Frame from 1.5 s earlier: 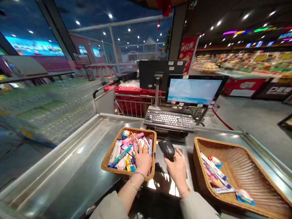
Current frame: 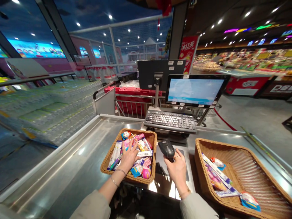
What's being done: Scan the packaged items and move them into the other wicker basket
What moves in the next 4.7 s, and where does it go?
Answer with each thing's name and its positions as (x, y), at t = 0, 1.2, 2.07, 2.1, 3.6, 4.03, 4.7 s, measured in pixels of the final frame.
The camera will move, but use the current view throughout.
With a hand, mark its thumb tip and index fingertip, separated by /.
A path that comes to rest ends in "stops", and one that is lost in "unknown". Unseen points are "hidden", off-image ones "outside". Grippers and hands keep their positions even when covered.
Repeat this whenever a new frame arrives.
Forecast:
black handheld barcode scanner: (167, 150) (167, 150) (167, 153) (167, 153) (206, 157) (229, 164) (276, 185)
white and purple snack packet: (143, 154) (152, 138) (157, 138) (157, 138) (185, 140) (197, 145) (221, 178)
left hand: (139, 156)/(139, 154) (147, 142)/(147, 139) (151, 142)/(150, 139) (151, 141)/(151, 139) (181, 141)/(181, 138) (193, 142)/(193, 141) (215, 151)/(229, 148)
right hand: (166, 157)/(166, 155) (169, 159)/(167, 154) (170, 163)/(167, 157) (170, 163)/(167, 157) (206, 165)/(209, 160) (224, 168)/(231, 167) (268, 191)/(274, 189)

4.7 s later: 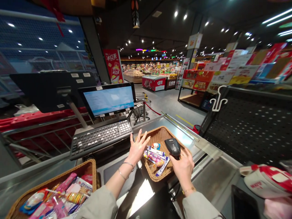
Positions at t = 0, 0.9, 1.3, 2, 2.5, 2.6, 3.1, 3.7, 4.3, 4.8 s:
black handheld barcode scanner: (173, 147) (147, 147) (129, 155) (100, 176) (92, 182) (90, 184) (90, 185) (93, 186) (93, 188) (93, 189)
blue candy stick: outside outside outside outside outside outside outside (64, 194) (80, 177) (82, 176)
left hand: (145, 145)/(151, 138) (125, 157)/(125, 147) (107, 171)/(106, 160) (56, 218)/(59, 202) outside outside outside (49, 217)/(51, 214) (66, 199)/(69, 195) (69, 196)/(70, 194)
right hand: (171, 154)/(174, 150) (146, 154)/(150, 151) (129, 164)/(132, 160) (101, 186)/(103, 184) (93, 193)/(95, 189) (91, 195)/(93, 190) (92, 195)/(92, 191) (96, 195)/(95, 192) (99, 197)/(95, 194) (99, 199)/(95, 196)

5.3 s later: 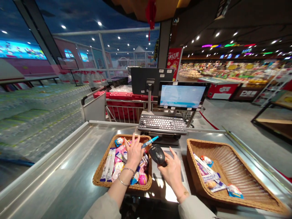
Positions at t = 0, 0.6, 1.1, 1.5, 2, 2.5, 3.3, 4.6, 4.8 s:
black handheld barcode scanner: (157, 155) (168, 151) (187, 151) (203, 153) (222, 158) (237, 164) (216, 157) (165, 152) (162, 152)
blue candy stick: (150, 141) (159, 140) (174, 140) (187, 141) (200, 147) (214, 160) hidden hidden hidden
left hand: (142, 148)/(143, 147) (151, 145)/(151, 146) (165, 144)/(165, 143) (177, 144)/(177, 143) (188, 145)/(190, 145) (199, 148)/(208, 144) (186, 148)/(189, 143) (131, 159)/(132, 154) (128, 163)/(129, 159)
right hand: (161, 164)/(158, 159) (171, 161)/(169, 156) (188, 161)/(187, 157) (202, 161)/(204, 157) (221, 166)/(222, 164) (236, 172)/(239, 170) (214, 164)/(217, 163) (165, 160)/(166, 159) (163, 160)/(163, 159)

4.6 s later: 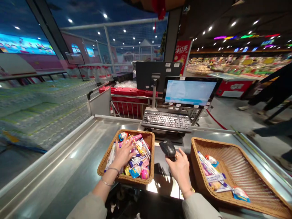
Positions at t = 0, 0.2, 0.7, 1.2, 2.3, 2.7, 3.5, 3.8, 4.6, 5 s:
black handheld barcode scanner: (168, 149) (165, 149) (163, 149) (164, 149) (164, 150) (167, 151) (175, 148) (181, 148) (206, 152) (222, 157)
white and purple snack packet: (133, 155) (133, 155) (133, 155) (136, 150) (153, 138) (157, 138) (164, 136) (169, 136) (186, 140) (195, 147)
left hand: (134, 153)/(135, 149) (131, 157)/(132, 153) (129, 158)/(130, 154) (132, 152)/(132, 149) (147, 142)/(146, 141) (151, 141)/(150, 140) (159, 137)/(157, 138) (164, 137)/(163, 137) (183, 139)/(182, 138) (192, 142)/(194, 142)
right hand: (168, 157)/(168, 156) (165, 157)/(165, 156) (163, 157)/(163, 155) (165, 158)/(164, 155) (167, 159)/(164, 155) (170, 160)/(167, 155) (178, 158)/(175, 154) (184, 158)/(181, 152) (204, 160)/(206, 155) (219, 165)/(222, 161)

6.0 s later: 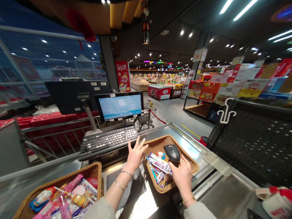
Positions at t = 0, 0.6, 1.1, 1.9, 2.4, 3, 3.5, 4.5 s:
black handheld barcode scanner: (172, 153) (148, 157) (126, 170) (111, 179) (111, 177) (110, 177) (109, 177) (105, 184)
long pink candy packet: (73, 184) (73, 184) (73, 184) (73, 184) (73, 184) (73, 185) (81, 178) (86, 179)
left hand: (144, 153)/(149, 146) (120, 164)/(123, 156) (98, 186)/(102, 174) (67, 202)/(72, 187) (69, 192)/(68, 188) (66, 193)/(68, 185) (73, 188)/(78, 175) (79, 189)/(82, 176)
right hand: (170, 162)/(172, 160) (147, 167)/(149, 162) (125, 181)/(127, 177) (109, 191)/(112, 188) (111, 188)/(112, 184) (111, 187)/(111, 184) (110, 189)/(110, 185) (108, 196)/(105, 191)

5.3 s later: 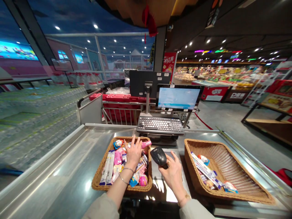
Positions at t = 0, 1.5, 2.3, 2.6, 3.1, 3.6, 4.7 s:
black handheld barcode scanner: (159, 157) (171, 155) (188, 157) (195, 158) (211, 161) (225, 164) (193, 150)
long pink candy packet: (145, 145) (156, 142) (173, 142) (179, 144) (190, 148) (201, 152) hidden
left hand: (142, 148)/(144, 142) (152, 144)/(154, 139) (168, 145)/(170, 139) (173, 145)/(176, 140) (183, 146)/(187, 143) (193, 149)/(197, 147) (167, 146)/(171, 141)
right hand: (163, 166)/(158, 161) (174, 164)/(171, 158) (189, 166)/(187, 162) (195, 166)/(195, 161) (208, 167)/(210, 164) (222, 171)/(225, 169) (192, 157)/(193, 155)

